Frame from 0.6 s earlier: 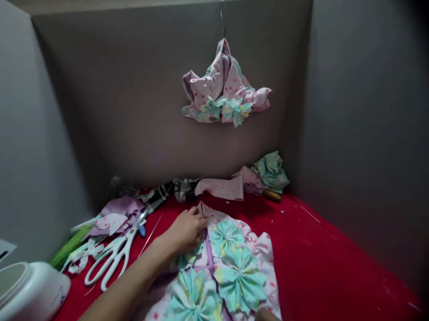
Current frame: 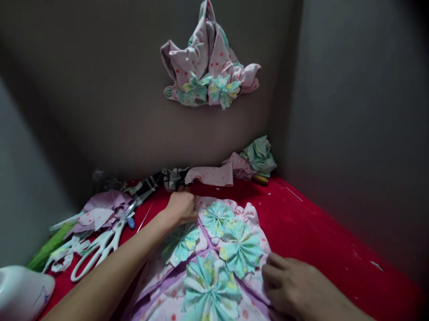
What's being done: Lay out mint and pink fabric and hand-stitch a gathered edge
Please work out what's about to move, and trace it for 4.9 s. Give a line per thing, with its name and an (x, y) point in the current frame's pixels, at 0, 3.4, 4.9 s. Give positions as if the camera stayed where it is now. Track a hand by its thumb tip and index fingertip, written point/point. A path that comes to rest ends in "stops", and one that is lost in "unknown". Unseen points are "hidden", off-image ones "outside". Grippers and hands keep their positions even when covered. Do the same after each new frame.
pink dotted top with mint flowers: (209, 259) (230, 233) hidden
left hand: (193, 210)/(191, 207) (147, 229)/(147, 231) unknown
right hand: (262, 301)/(277, 313) (312, 236)/(306, 231) unknown

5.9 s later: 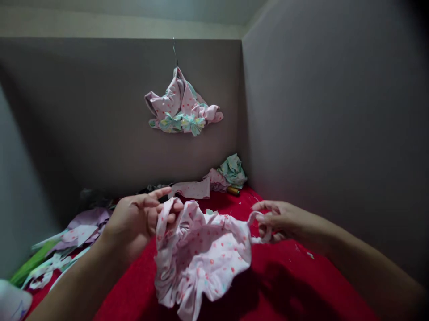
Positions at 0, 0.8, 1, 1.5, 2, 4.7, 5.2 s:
pink dotted top with mint flowers: (203, 254) (198, 301) (166, 258) (183, 250) (192, 201) (192, 226) (193, 230)
left hand: (163, 207)/(173, 191) (225, 237)/(229, 212) (247, 257)/(250, 226) (236, 238)/(268, 232) (171, 131)/(168, 128) (165, 237)/(162, 242) (159, 239)/(155, 239)

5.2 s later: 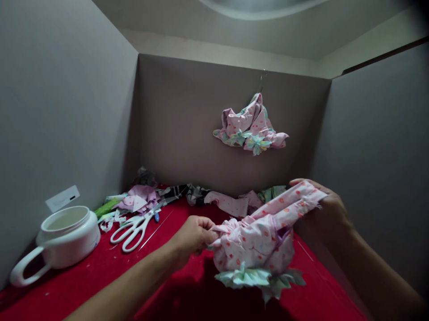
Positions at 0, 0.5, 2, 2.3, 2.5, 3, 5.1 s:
pink dotted top with mint flowers: (258, 245) (249, 244) (248, 209) (260, 223) (257, 227) (267, 239) (263, 278)
left hand: (221, 238)/(215, 236) (211, 225)/(202, 226) unknown
right hand: (297, 194)/(294, 186) (286, 196)/(276, 189) (279, 162)/(271, 157) (269, 191)/(262, 189) (268, 176)/(261, 169) (256, 178)/(247, 172) unknown

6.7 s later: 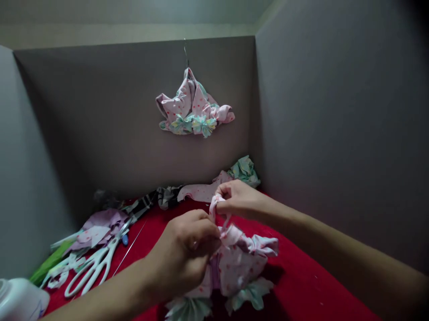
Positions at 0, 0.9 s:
pink dotted top with mint flowers: (228, 266) (209, 179)
left hand: (215, 241)/(220, 251) (139, 206)/(136, 203)
right hand: (218, 212)/(217, 209) (197, 118)/(184, 114)

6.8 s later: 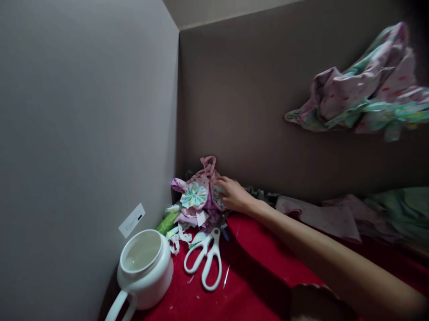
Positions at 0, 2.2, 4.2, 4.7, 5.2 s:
pink dotted top with mint flowers: (203, 187) (215, 184) stops
pale pink dotted fabric piece: (318, 217) outside outside outside outside
left hand: outside/(364, 320) (315, 284)/(312, 272) unknown

